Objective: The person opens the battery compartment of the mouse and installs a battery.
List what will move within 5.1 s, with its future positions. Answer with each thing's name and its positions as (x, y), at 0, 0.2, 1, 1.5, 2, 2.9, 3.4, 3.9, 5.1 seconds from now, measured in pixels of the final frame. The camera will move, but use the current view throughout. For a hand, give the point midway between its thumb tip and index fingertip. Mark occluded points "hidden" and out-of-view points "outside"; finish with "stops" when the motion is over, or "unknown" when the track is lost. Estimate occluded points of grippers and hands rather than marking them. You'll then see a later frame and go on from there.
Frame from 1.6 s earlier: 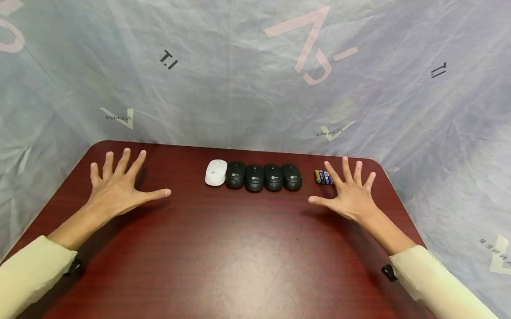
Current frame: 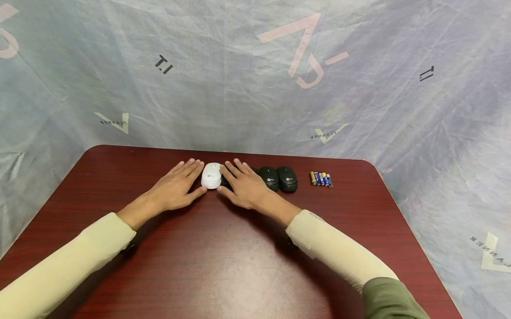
white wireless mouse: (212, 175) (211, 175) (205, 191) (209, 203) (222, 213) (252, 216) (253, 214) (253, 207) (245, 211)
left hand: (204, 176) (208, 175) (203, 192) (207, 207) (219, 217) (248, 219) (250, 217) (253, 207) (245, 194)
right hand: (220, 177) (216, 177) (209, 193) (213, 207) (226, 214) (258, 219) (258, 216) (257, 207) (247, 210)

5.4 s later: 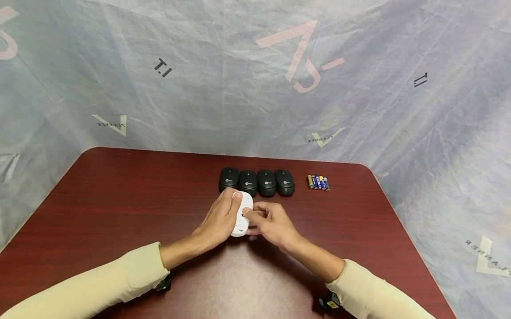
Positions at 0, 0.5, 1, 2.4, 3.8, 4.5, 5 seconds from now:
white battery cover: (247, 199) (247, 196) (249, 196) (266, 219) stops
left hand: (243, 196) (245, 199) (244, 207) (234, 200) stops
right hand: (243, 212) (247, 204) (251, 201) (272, 222) (331, 186) (335, 181) (336, 182)

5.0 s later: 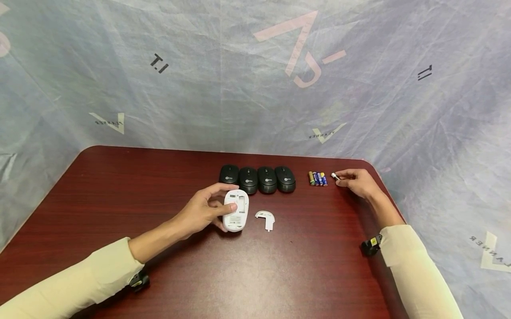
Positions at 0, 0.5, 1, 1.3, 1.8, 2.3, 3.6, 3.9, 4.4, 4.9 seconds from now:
white wireless mouse: (235, 211) (236, 211) (235, 210) (236, 211) (237, 210) (239, 211) (244, 212) (244, 212) (244, 207) (247, 203)
black and silver AA battery: (336, 177) (339, 176) (335, 183) (326, 186) (300, 191) (278, 193) (252, 199) stops
left hand: (238, 199) (238, 198) (237, 198) (238, 199) (239, 198) (241, 199) (247, 200) (247, 200) (245, 194) (246, 190)
right hand: (338, 179) (341, 178) (336, 184) (328, 185) (303, 191) (281, 193) (254, 201) (252, 195) (249, 206) (250, 210)

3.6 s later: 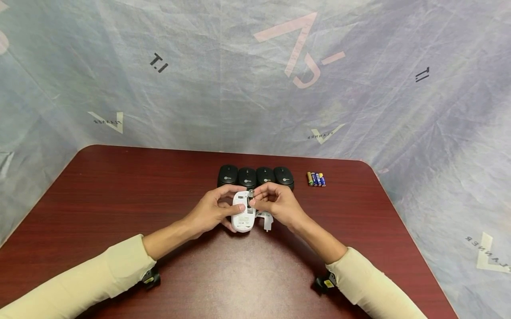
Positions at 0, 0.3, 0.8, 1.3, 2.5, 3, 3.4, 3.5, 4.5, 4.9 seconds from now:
white wireless mouse: (243, 212) (243, 212) (243, 207) (245, 203) (223, 206) (202, 196) (187, 188) (184, 186) (176, 179) (176, 179)
black and silver AA battery: (251, 198) (250, 198) (250, 199) (250, 195) (228, 198) (206, 188) (192, 182) (188, 180) hidden hidden
left hand: (246, 200) (246, 200) (244, 194) (245, 190) (223, 193) (200, 185) (186, 176) (182, 174) (193, 159) (217, 174)
right hand: (253, 201) (250, 195) (248, 206) (249, 210) (242, 215) (251, 213) (254, 207) (254, 206) (241, 176) (232, 175)

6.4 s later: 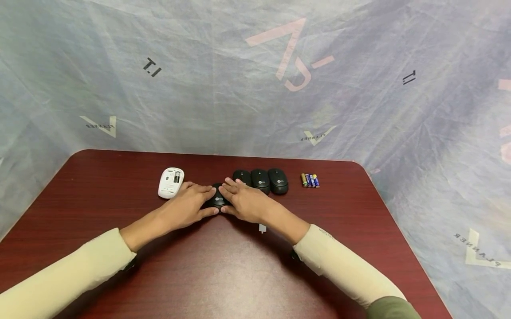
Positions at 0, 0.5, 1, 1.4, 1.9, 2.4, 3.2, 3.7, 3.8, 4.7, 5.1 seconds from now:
black wireless mouse: (218, 198) (219, 209) (220, 221) (223, 224) (223, 225) (226, 216) (230, 213) (230, 208) stops
black battery cover: hidden hidden hidden hidden hidden hidden (235, 201) (235, 194) (234, 192) stops
left hand: (217, 200) (216, 212) (219, 226) (220, 229) (220, 233) (225, 212) (230, 198) (230, 191) stops
right hand: (220, 198) (221, 211) (224, 223) (225, 225) (227, 226) (229, 213) (235, 203) (237, 194) stops

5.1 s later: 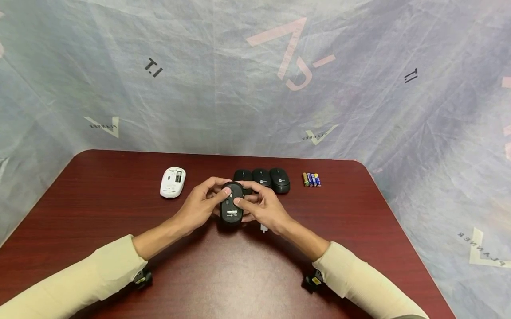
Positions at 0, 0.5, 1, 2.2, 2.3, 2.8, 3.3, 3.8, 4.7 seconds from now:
black battery cover: (236, 189) (239, 185) (244, 180) (283, 214) (283, 214) (286, 214) stops
right hand: (235, 193) (238, 188) (248, 185) (286, 215) (287, 217) (289, 214) (294, 211) (305, 200) (323, 184)

